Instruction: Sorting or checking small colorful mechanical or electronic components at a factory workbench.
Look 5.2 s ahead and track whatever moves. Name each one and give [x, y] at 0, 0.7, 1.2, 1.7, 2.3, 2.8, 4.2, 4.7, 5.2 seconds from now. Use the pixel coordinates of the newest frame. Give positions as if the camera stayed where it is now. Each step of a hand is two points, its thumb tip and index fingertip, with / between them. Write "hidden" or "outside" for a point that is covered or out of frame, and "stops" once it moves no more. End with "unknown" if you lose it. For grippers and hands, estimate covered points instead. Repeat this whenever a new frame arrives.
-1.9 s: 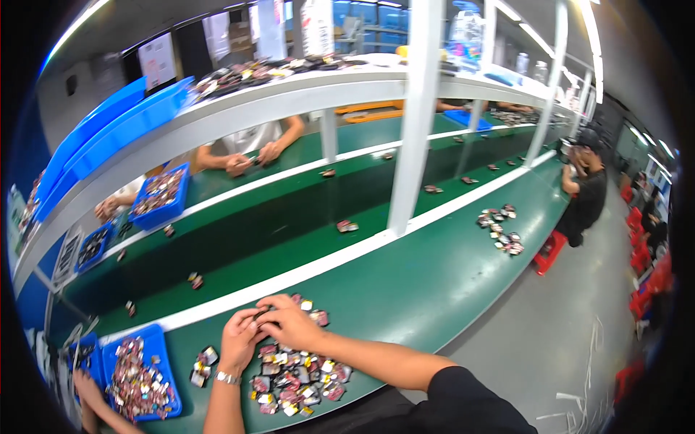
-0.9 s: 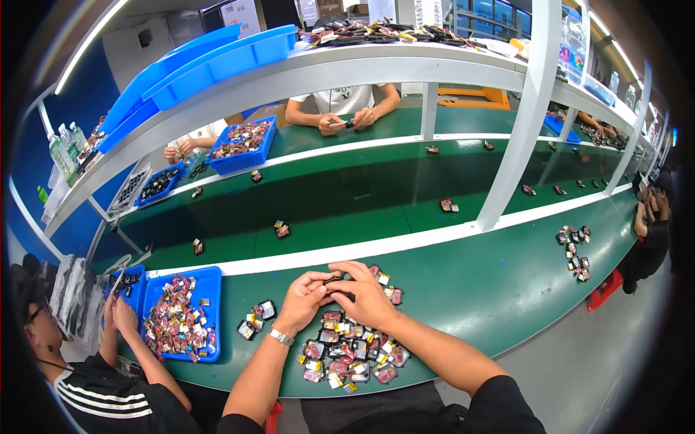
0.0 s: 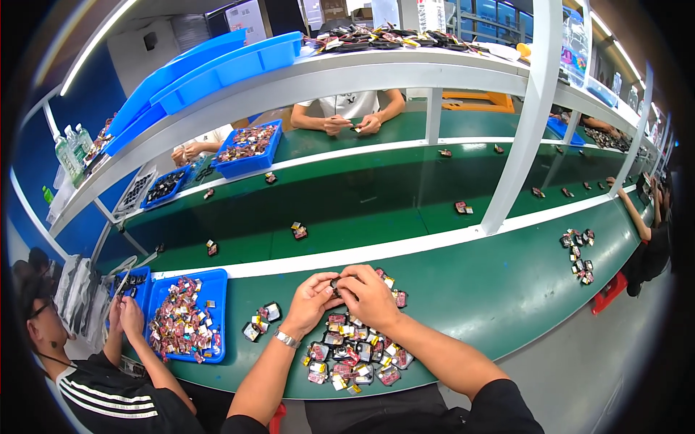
black casing with red circuit board: [336, 288] [341, 291] [345, 285] [381, 235] [399, 230] stops
black casing with red circuit board: [299, 231] [299, 231] [299, 231] [299, 231] [286, 241] [341, 251] [321, 303] [326, 298] [306, 295]
left hand: [330, 287]/[336, 276] [332, 285]/[336, 278] [337, 290]/[339, 279] [323, 279]/[322, 268] [332, 280]/[336, 276] [380, 419]/[449, 396] [335, 280]/[347, 272] [342, 281]/[348, 266] [340, 281]/[344, 267]
right hand: [345, 290]/[342, 284] [341, 290]/[342, 282] [344, 287]/[344, 278] [384, 227]/[387, 223] [343, 235]/[351, 220] [384, 243]/[393, 222] [361, 292]/[340, 269] [353, 283]/[353, 273] [356, 284]/[348, 275]

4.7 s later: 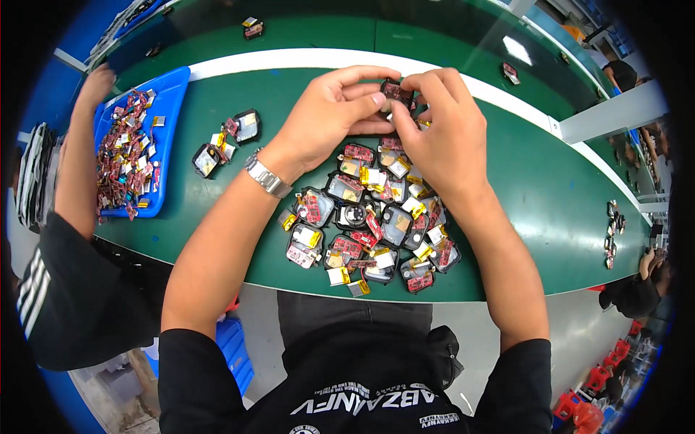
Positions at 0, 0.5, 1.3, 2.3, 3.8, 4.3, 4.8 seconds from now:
black casing with red circuit board: [396, 95] [414, 22] [447, 44] [495, 73] [444, 87] [417, 88] [431, 36]
left hand: [384, 95]/[396, 77] [379, 95]/[388, 78] [378, 100]/[387, 82] [369, 104]/[381, 91] [371, 106]/[378, 92] [369, 98]/[373, 88] [328, 69]/[331, 61]
right hand: [400, 105]/[407, 88] [406, 108]/[398, 88] [404, 113]/[400, 100] [390, 119]/[388, 109] [393, 107]/[393, 97] [383, 109]/[386, 96] [421, 36]/[432, 35]

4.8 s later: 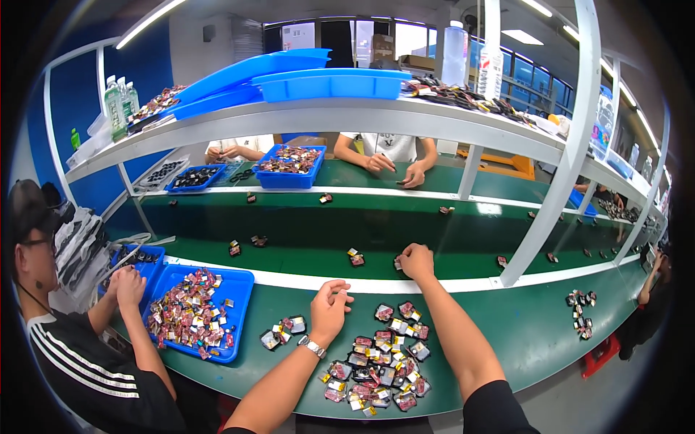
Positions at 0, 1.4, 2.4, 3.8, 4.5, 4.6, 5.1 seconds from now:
black casing with red circuit board: [400, 261] [481, 255] stops
black casing with red circuit board: [355, 258] [379, 310] [379, 309] [387, 309] stops
left hand: [342, 290]/[344, 284] [367, 311]/[373, 299] [369, 310]/[373, 301] [371, 316]/[376, 305] [369, 315]/[375, 305] stops
right hand: [396, 255]/[403, 253] [378, 314]/[378, 304] [386, 317]/[380, 309] [380, 321]/[379, 316] [378, 321]/[375, 313] stops

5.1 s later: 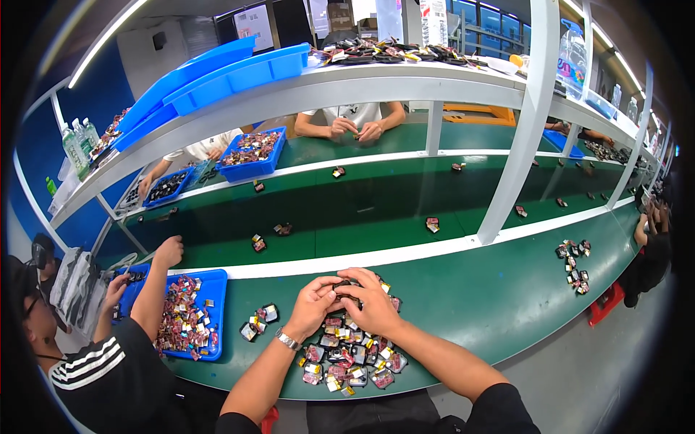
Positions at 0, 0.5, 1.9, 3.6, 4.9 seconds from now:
black casing with red circuit board: [342, 288] [337, 290] [368, 230] [437, 221] [437, 221]
left hand: [334, 291]/[339, 279] [336, 290]/[341, 279] [319, 281]/[323, 274] [338, 295]/[343, 280] [332, 289]/[338, 277]
right hand: [347, 299]/[341, 290] [347, 296]/[344, 287] [376, 237]/[379, 224] [349, 300]/[349, 293] [343, 293]/[339, 287]

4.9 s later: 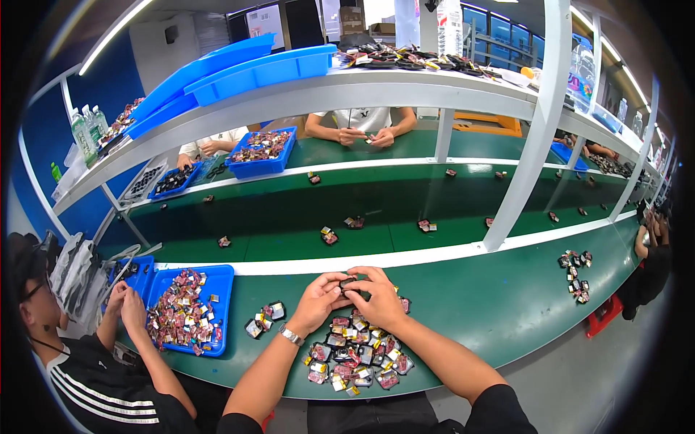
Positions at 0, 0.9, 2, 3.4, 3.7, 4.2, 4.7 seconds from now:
black casing with red circuit board: [349, 285] [349, 282] [357, 281] [458, 230] stops
black casing with red circuit board: [354, 222] [354, 222] [354, 222] [353, 291] stops
left hand: [339, 288]/[346, 277] [338, 287]/[343, 277] [340, 288]/[344, 276] [349, 291]/[357, 283] [351, 297]/[358, 281] stops
right hand: [351, 293]/[348, 287] [348, 295]/[342, 286] [350, 289]/[351, 284] [366, 296]/[363, 285] [364, 296]/[361, 289] [359, 299]/[357, 296] [357, 303]/[355, 300]

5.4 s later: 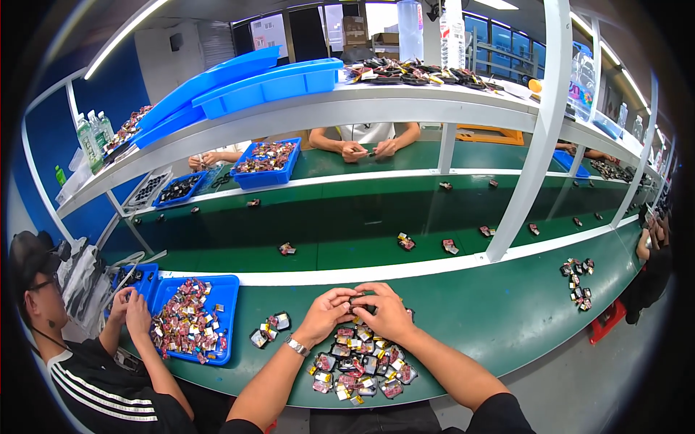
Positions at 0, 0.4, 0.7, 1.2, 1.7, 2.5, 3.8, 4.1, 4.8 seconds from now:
black casing with red circuit board: [356, 302] [354, 301] [353, 300] [355, 300] [352, 301] [386, 244] [403, 248] stops
black casing with red circuit board: [405, 241] [405, 241] [405, 241] [405, 241] [405, 241] [405, 241] [344, 303] [344, 301] [349, 298]
left hand: [348, 304]/[355, 293] [348, 304]/[354, 293] [345, 302]/[350, 291] [345, 301]/[351, 289] [347, 301]/[352, 291] [340, 294]/[344, 280] [344, 296]/[352, 286] stops
right hand: [359, 311]/[355, 304] [357, 311]/[352, 304] [355, 310]/[349, 301] [357, 303]/[355, 296] [360, 309]/[354, 299] [381, 250]/[382, 244] [358, 306]/[354, 292] [359, 304]/[353, 296] [358, 305]/[357, 300]

